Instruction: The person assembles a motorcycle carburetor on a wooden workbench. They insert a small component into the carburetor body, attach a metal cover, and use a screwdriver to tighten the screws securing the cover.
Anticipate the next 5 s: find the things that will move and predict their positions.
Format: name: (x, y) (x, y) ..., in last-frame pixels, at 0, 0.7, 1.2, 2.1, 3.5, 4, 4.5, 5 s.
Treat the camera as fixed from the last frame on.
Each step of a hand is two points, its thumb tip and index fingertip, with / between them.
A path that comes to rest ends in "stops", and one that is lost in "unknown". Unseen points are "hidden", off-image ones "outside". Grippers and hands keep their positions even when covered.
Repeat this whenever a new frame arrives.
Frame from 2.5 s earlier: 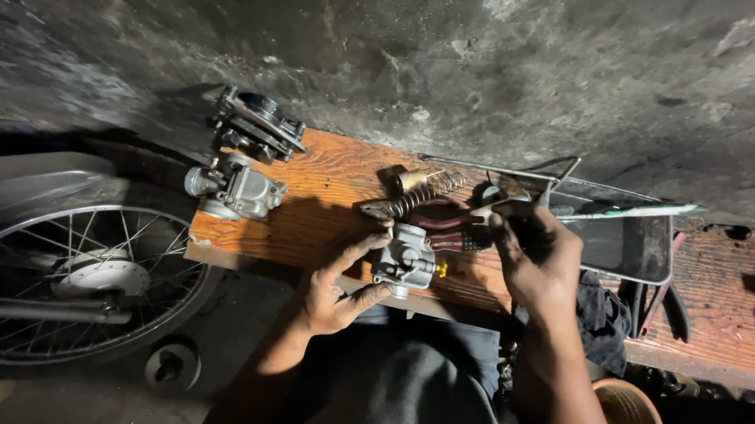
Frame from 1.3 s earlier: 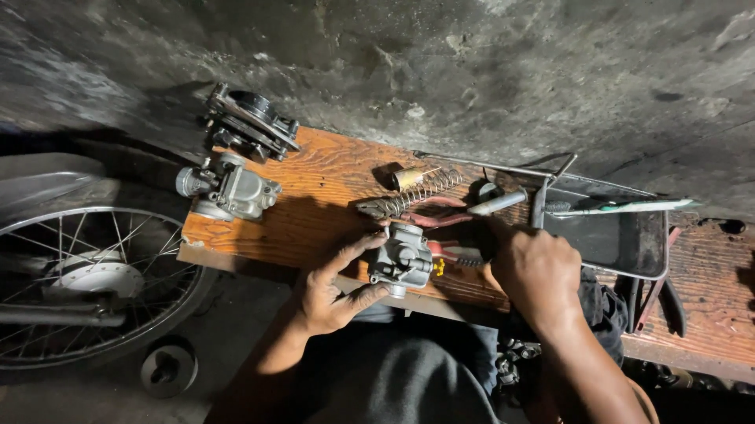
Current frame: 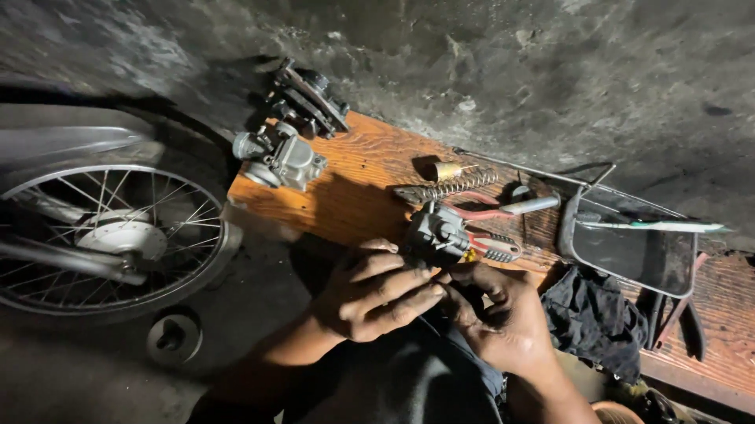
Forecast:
silver carburetor with yellow knob: (438, 234) (435, 244) (435, 252) (437, 245) (469, 252) (481, 252) stops
screwdriver with stars-and-stripes handle: (481, 241) (481, 241) (481, 241) (481, 241) (604, 244) (602, 247) (585, 237) (584, 234)
left hand: (430, 293)/(439, 289) (400, 256)/(401, 247) (403, 260)/(407, 254) (403, 266)/(408, 248) (473, 291)/(463, 218) (490, 288)/(474, 219) (486, 284)/(486, 225) (488, 281)/(486, 223)
right hand: (448, 292)/(441, 283) (481, 250)/(478, 256) (463, 262)/(476, 250) (486, 269)/(514, 240) (731, 270)/outside (702, 265)/(719, 229) (676, 250)/(693, 212) (671, 235)/(688, 209)

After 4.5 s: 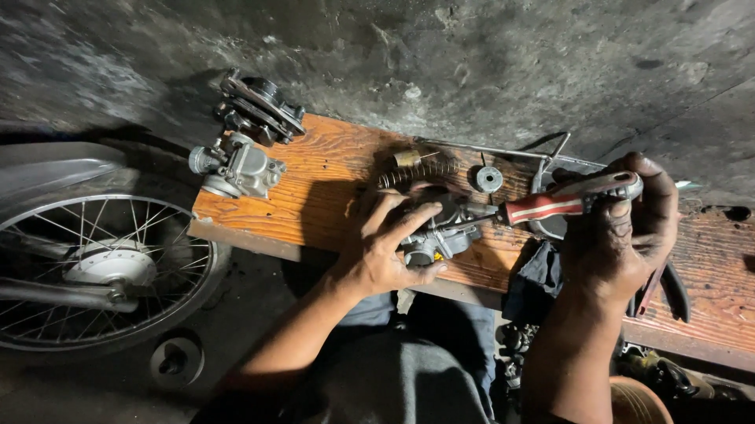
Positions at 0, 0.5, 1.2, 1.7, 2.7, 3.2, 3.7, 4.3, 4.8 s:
right hand: (618, 207)/(636, 167) (613, 192)/(632, 165) (603, 182)/(622, 146) (601, 197)/(640, 141) (592, 195)/(621, 150) (596, 209)/(637, 147) (611, 210)/(633, 149) (612, 213)/(630, 148) (616, 193)/(629, 164)

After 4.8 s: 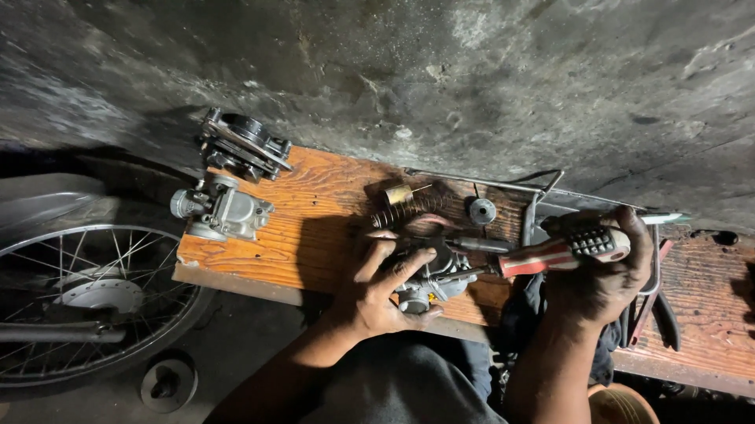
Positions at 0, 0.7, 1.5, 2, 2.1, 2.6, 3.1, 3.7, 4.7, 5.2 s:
right hand: (615, 247)/(626, 215) (603, 280)/(631, 225) (633, 279)/(636, 219) (599, 274)/(634, 228) (616, 279)/(634, 224) (593, 275)/(632, 232) (594, 276)/(638, 213) (602, 272)/(634, 210) (596, 261)/(631, 220) (594, 272)/(636, 218)

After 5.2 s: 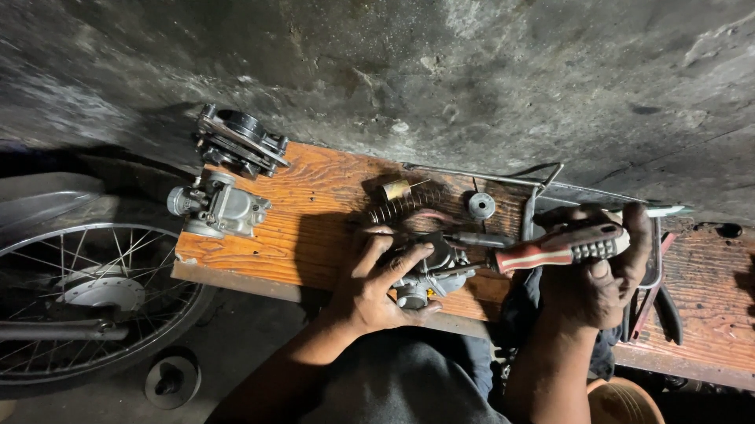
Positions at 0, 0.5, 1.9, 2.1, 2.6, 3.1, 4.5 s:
right hand: (594, 267)/(637, 212) (601, 266)/(630, 199) (601, 265)/(630, 200) (593, 264)/(632, 206) (590, 265)/(630, 198) (607, 271)/(629, 206) (594, 264)/(626, 210)

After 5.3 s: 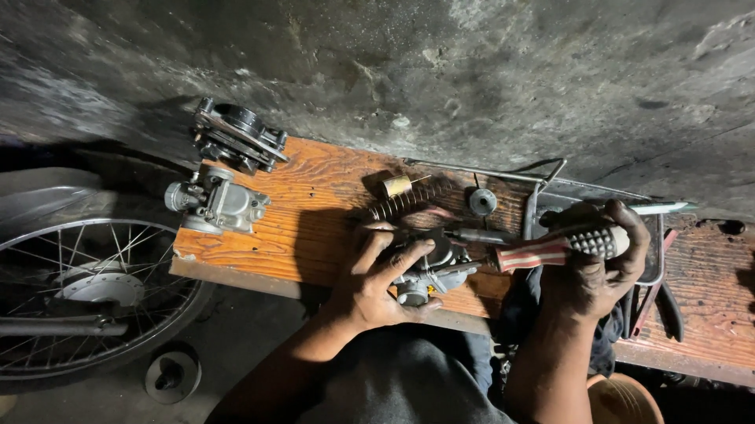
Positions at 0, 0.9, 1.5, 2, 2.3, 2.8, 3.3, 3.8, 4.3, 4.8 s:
right hand: (587, 258)/(615, 211) (587, 263)/(632, 198) (588, 264)/(634, 199) (599, 259)/(623, 194) (585, 252)/(614, 207) (587, 255)/(611, 204) (591, 265)/(618, 206) (582, 248)/(589, 219) (585, 264)/(606, 213) (580, 256)/(592, 209)

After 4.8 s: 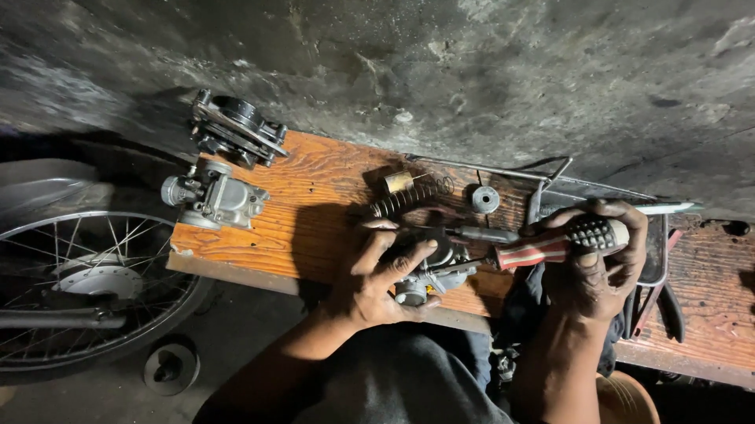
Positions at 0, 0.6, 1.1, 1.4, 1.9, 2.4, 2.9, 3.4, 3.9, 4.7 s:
silver carburetor with yellow knob: (431, 266) (433, 267) (432, 267) (432, 268) (437, 271) (453, 275) (453, 269) (455, 278) (437, 265) (438, 270)
screwdriver with stars-and-stripes handle: (531, 251) (534, 254) (530, 249) (530, 248) (552, 246) (572, 240) (581, 241) (594, 242) (587, 241) (586, 241)
left hand: (440, 301)/(431, 246) (443, 302)/(434, 246) (441, 297)/(434, 248) (442, 297)/(435, 249) (443, 328)/(437, 242) (460, 307)/(460, 226) (468, 314)/(467, 223) (451, 333)/(480, 249) (436, 282)/(469, 274) (453, 308)/(455, 239)
right hand: (585, 258)/(598, 209) (586, 266)/(614, 214) (578, 250)/(597, 211) (576, 240)/(596, 214) (610, 256)/(626, 215) (640, 247)/(656, 219) (654, 248)/(663, 221) (668, 248)/(674, 225) (655, 246)/(667, 223) (654, 246)/(666, 223)

